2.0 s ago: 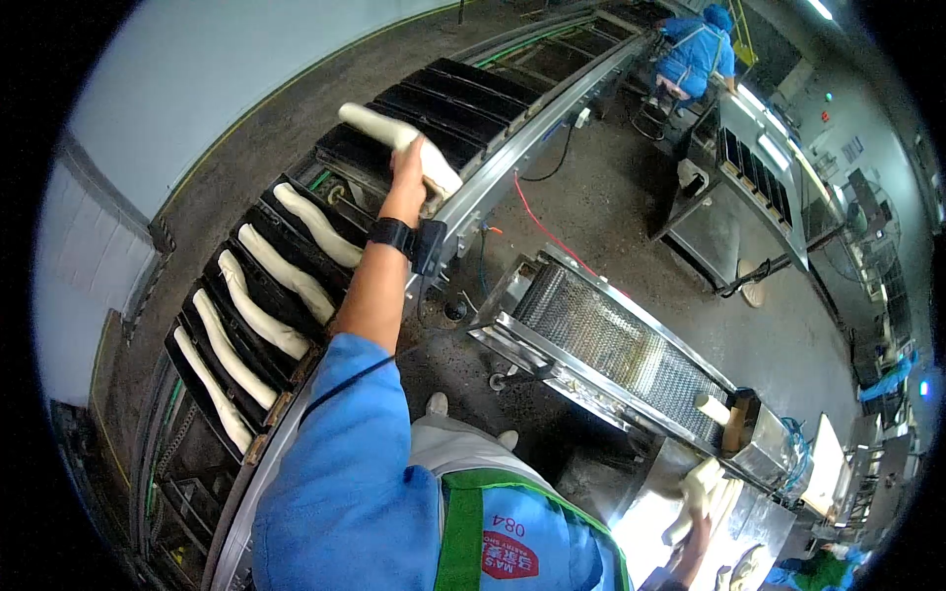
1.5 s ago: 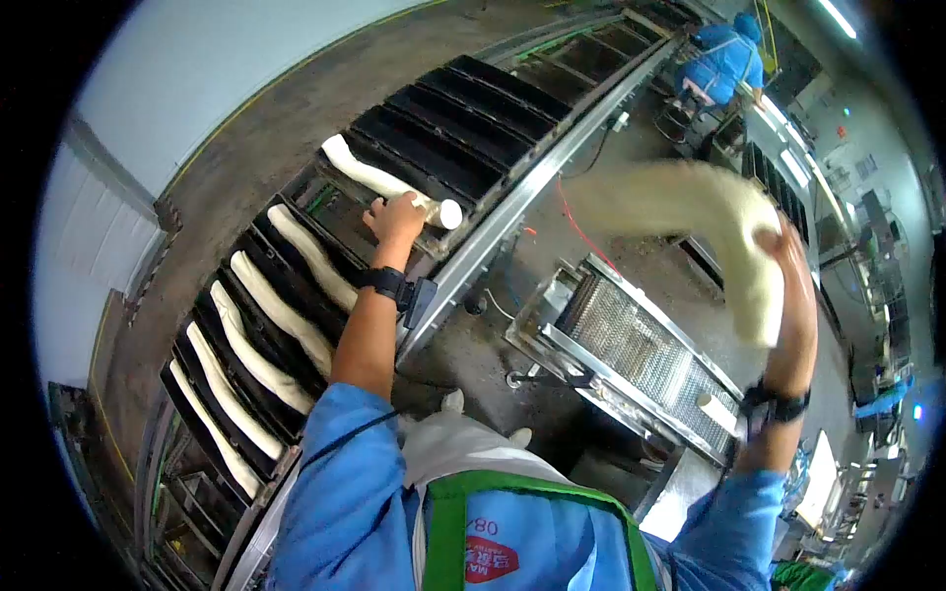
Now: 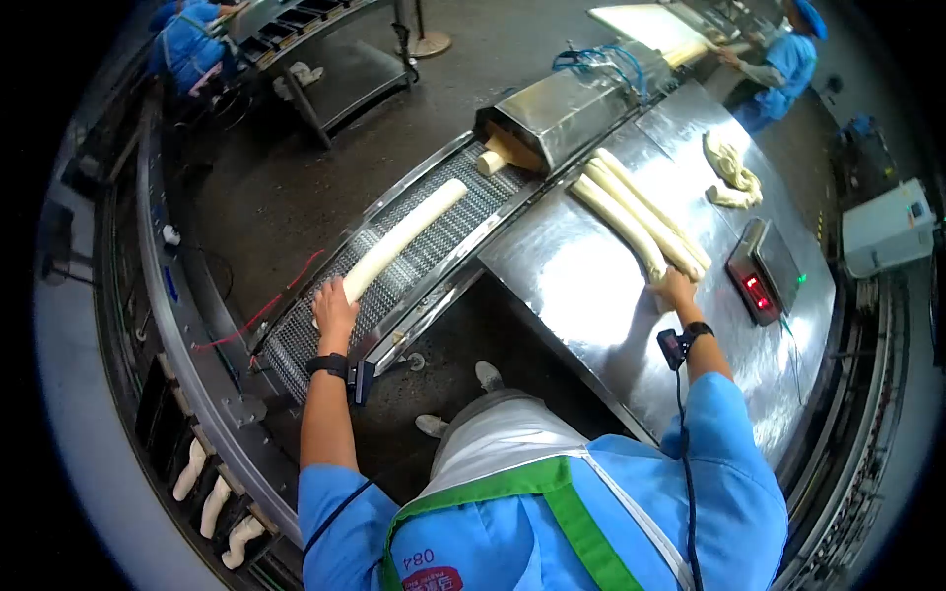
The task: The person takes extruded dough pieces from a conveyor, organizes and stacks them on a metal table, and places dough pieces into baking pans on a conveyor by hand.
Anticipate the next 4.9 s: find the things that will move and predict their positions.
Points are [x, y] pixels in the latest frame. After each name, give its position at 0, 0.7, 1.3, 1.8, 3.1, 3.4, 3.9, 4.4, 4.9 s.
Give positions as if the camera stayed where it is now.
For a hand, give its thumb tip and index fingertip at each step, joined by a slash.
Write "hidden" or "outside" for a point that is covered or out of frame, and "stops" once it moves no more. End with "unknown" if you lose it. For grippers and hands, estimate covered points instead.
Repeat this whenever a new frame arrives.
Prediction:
dough log: [402, 236] outside outside [269, 563] hidden hidden hidden hidden hidden
dough log: [621, 225] [290, 515] [240, 527] [247, 524] hidden hidden hidden hidden hidden
dough log: [491, 161] [491, 161] hidden hidden [271, 325] [476, 231] [591, 291] [572, 270] [564, 272]
dough log: hidden hidden hidden hidden [415, 203] [415, 203] [392, 230] [386, 255] [515, 287]
left hand: [355, 304]/[340, 278] outside/[232, 569] [264, 578]/[265, 566] [273, 537]/[275, 532] [253, 438]/[249, 425] [313, 372]/[312, 356] [365, 291]/[351, 260] [378, 311]/[382, 304] [491, 340]/[492, 315]
right hand: [649, 290]/[668, 273] [292, 556]/[287, 504] [257, 529]/[241, 513] [299, 422]/[297, 418] [251, 342]/[250, 322] [487, 275]/[491, 235] [589, 332]/[590, 316] [618, 336]/[623, 314] [584, 316]/[598, 295]

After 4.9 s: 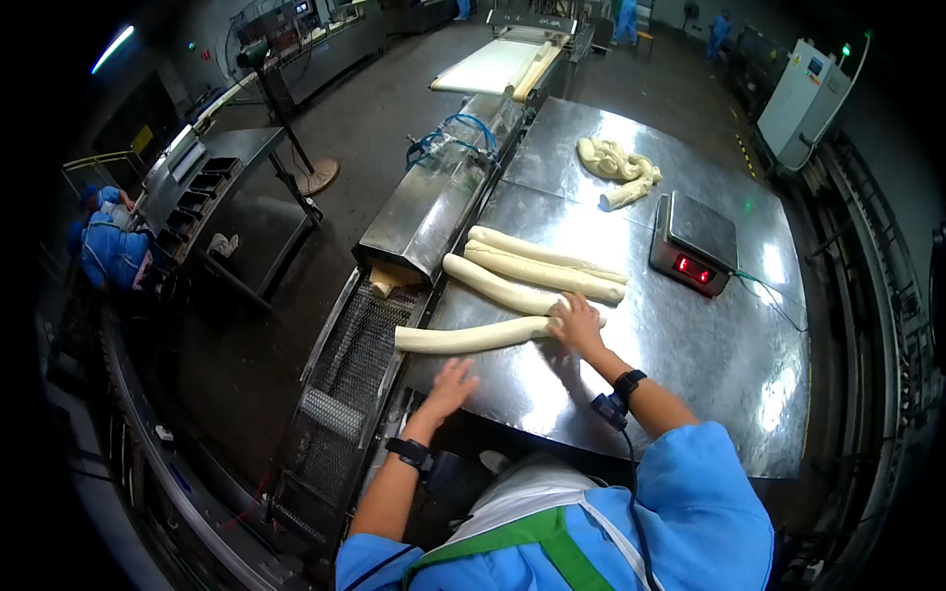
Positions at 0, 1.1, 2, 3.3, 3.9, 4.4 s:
dough log: [485, 337] [514, 356] [493, 320] [520, 339] stops
dough log: [383, 284] [364, 364] [453, 356] [525, 364] [463, 435] [463, 435]
left hand: [476, 381]/[469, 362] [367, 398]/[351, 379] [504, 396]/[494, 381] [364, 384]/[347, 363] [360, 403]/[337, 384] [434, 388]/[421, 366]
right hand: [551, 328]/[554, 304] [584, 372]/[571, 348] [548, 334]/[543, 306] [581, 377]/[579, 353] [598, 406]/[605, 382] [571, 385]/[573, 360]

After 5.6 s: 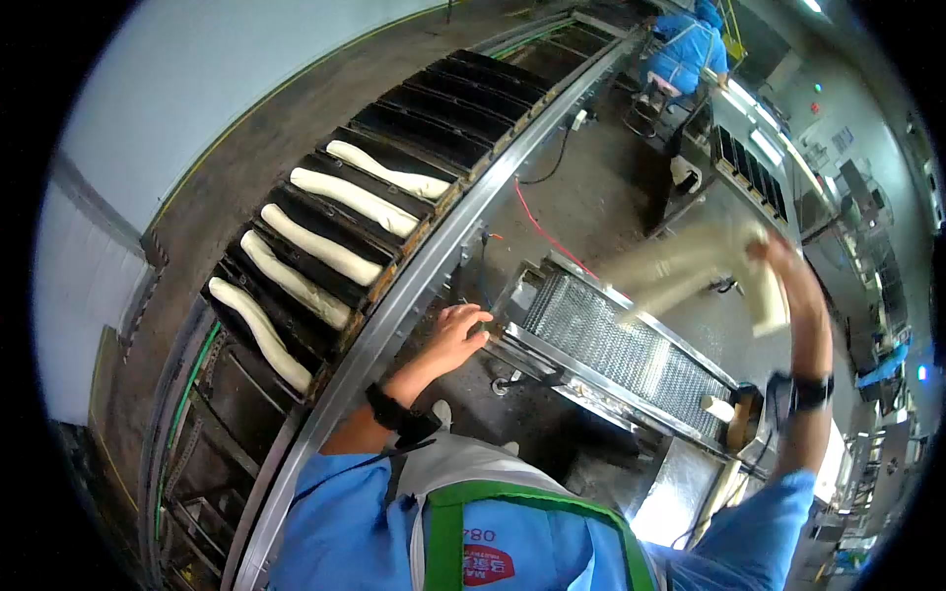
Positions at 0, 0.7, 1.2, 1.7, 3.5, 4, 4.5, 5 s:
dough log: hidden hidden [743, 460] [712, 488] [292, 408] stops
dough log: [709, 248] [423, 137] stops
dough log: [707, 269] [422, 135] [422, 135] [422, 135] [263, 469] [244, 550] outside outside
dough log: [717, 408] [717, 408] [717, 408] [684, 381] [309, 349] [309, 349] [274, 453] [267, 510]
dough log: hidden hidden hidden hidden [725, 465] [450, 458] [316, 389] [316, 389]
left hand: [485, 338]/[489, 319] [472, 296]/[474, 279] [676, 338]/[690, 318] [675, 377]/[670, 377] [292, 473]/[276, 454] [285, 540]/[262, 523] [293, 462]/[277, 441] [288, 485]/[264, 467]
right hand: [765, 250]/[742, 249] [553, 207]/[555, 193] [718, 504]/[735, 503] [702, 511]/[704, 503] [714, 427]/[724, 405] [627, 394]/[604, 361] [441, 431]/[437, 423] [521, 417]/[514, 415]

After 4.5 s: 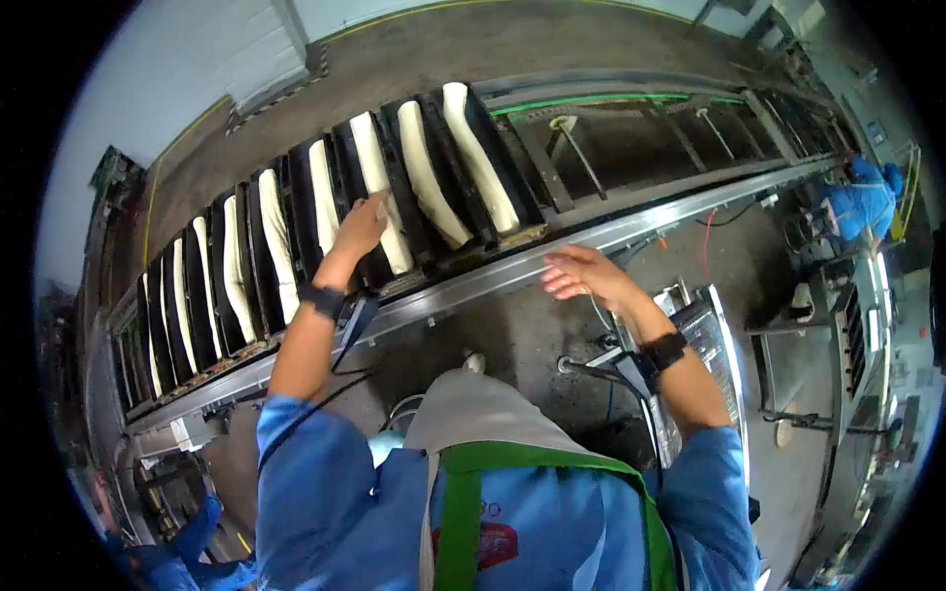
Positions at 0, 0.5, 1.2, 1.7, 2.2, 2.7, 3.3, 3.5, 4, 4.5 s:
dough log: [424, 177] [424, 177] [311, 232] [271, 214] hidden hidden hidden hidden hidden hidden
dough log: [378, 192] [328, 226] [226, 251] [226, 251] hidden hidden hidden hidden hidden hidden
dough log: [479, 155] [479, 155] [479, 155] [313, 227] hidden hidden hidden hidden hidden hidden
dough log: hidden hidden hidden hidden [759, 400] [742, 363] [748, 351] [765, 377] [685, 531] [695, 566]
dough log: hidden hidden hidden hidden hidden [762, 453] [762, 453] [762, 453] [762, 453] [767, 428]
left hand: [380, 220]/[382, 193] [348, 244]/[337, 219] [344, 311]/[339, 310] [316, 209]/[315, 198] [401, 115]/[404, 116] [690, 299]/[710, 291] [701, 297]/[706, 283] [747, 292]/[742, 285] [753, 470]/[750, 469] [758, 390]/[777, 387]
right hand: [557, 259]/[550, 259] [616, 306]/[606, 307] [633, 321]/[623, 320] [619, 304]/[612, 302] [679, 333]/[674, 330] [703, 417]/[704, 416] [740, 407]/[747, 398] [741, 441]/[754, 430] [639, 580]/[642, 582] outside

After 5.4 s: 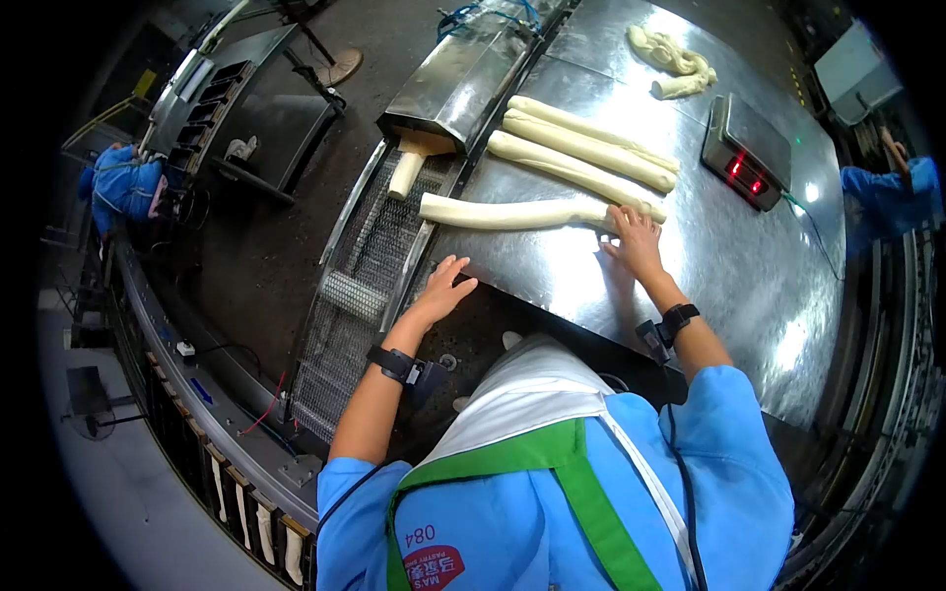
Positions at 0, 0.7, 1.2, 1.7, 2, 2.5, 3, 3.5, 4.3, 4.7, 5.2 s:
dough log: [573, 171] [573, 171] [573, 171] [573, 171] [581, 213] [283, 464] [285, 547] [277, 541] stops
dough log: [517, 214] [593, 250] [582, 230] [596, 216] [566, 266] [297, 542] [302, 559] [302, 559] [302, 559] [304, 582] outside
dough log: [405, 173] [412, 248] [407, 289] [290, 577] outside outside outside [303, 587] outside outside outside
dough log: hidden hidden hidden hidden [462, 235] [462, 235] [462, 235] [462, 235] [251, 420] outside outside
left hand: [474, 282]/[468, 260] [429, 283]/[411, 262] [425, 300]/[415, 293] [277, 513]/[268, 495] [284, 564]/[284, 563] [323, 570]/[324, 567] [350, 557]/[348, 566] [335, 563]/[338, 566] [333, 544]/[339, 545] [331, 529]/[329, 530] [324, 555]/[322, 555]
right hand: [603, 244]/[608, 209] [670, 278]/[671, 252] [658, 269]/[656, 241] [625, 243]/[624, 210] [535, 263]/[539, 229] [254, 492]/[260, 452] [279, 531]/[273, 521] [361, 336]/[344, 333] [208, 370]/[193, 356] [198, 487]/[190, 478] [391, 312]/[369, 308]

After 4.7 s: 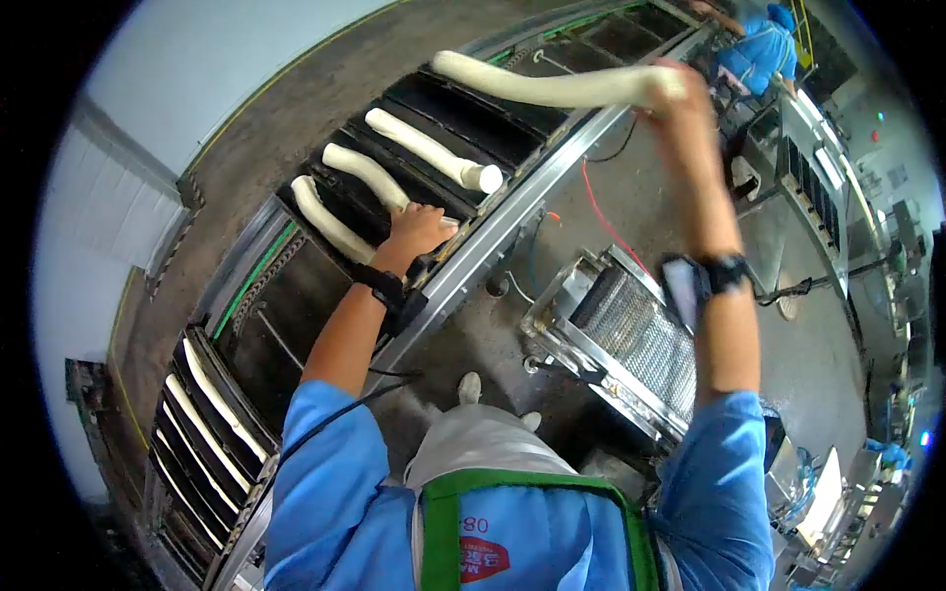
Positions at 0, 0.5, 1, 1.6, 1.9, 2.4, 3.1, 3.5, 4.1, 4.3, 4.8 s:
dough log: [432, 151] [432, 151] [327, 208] [292, 274] [271, 296] [252, 327] hidden hidden hidden hidden hidden
dough log: [380, 182] [234, 382] [234, 382] [234, 382] [234, 382] [234, 382] hidden hidden hidden hidden hidden
dough log: [562, 87] [282, 310] [282, 310] [282, 310] [282, 310] [282, 310] hidden hidden hidden hidden hidden
dough log: hidden [737, 410] [735, 425] [493, 208] [304, 259] [304, 259] hidden hidden hidden hidden hidden
dough log: hidden hidden hidden hidden hidden hidden [771, 407] [772, 408] [748, 445] [736, 462] [738, 473]
pair of dough logs: [723, 564] [723, 564] [723, 564] [723, 564] [723, 564] [723, 564] [723, 564] [765, 531] [766, 534] [761, 530] [757, 528]
left hand: [446, 230]/[436, 218] [395, 198]/[392, 191] [362, 235]/[351, 218] [345, 319]/[349, 317] [338, 326]/[338, 315] [396, 271]/[401, 253] [676, 371]/[683, 362] [731, 393]/[754, 376] [720, 455]/[732, 440] [698, 476]/[714, 462] [724, 478]/[740, 461]
right hand: [649, 91]/[649, 73] [685, 374]/[690, 349] [716, 394]/[724, 381] [643, 201]/[662, 171] [460, 348]/[440, 309] [632, 375]/[631, 371] [680, 542]/[695, 543] [703, 555]/[727, 558] [688, 529]/[699, 548] [687, 510]/[696, 525] [676, 504]/[683, 512]

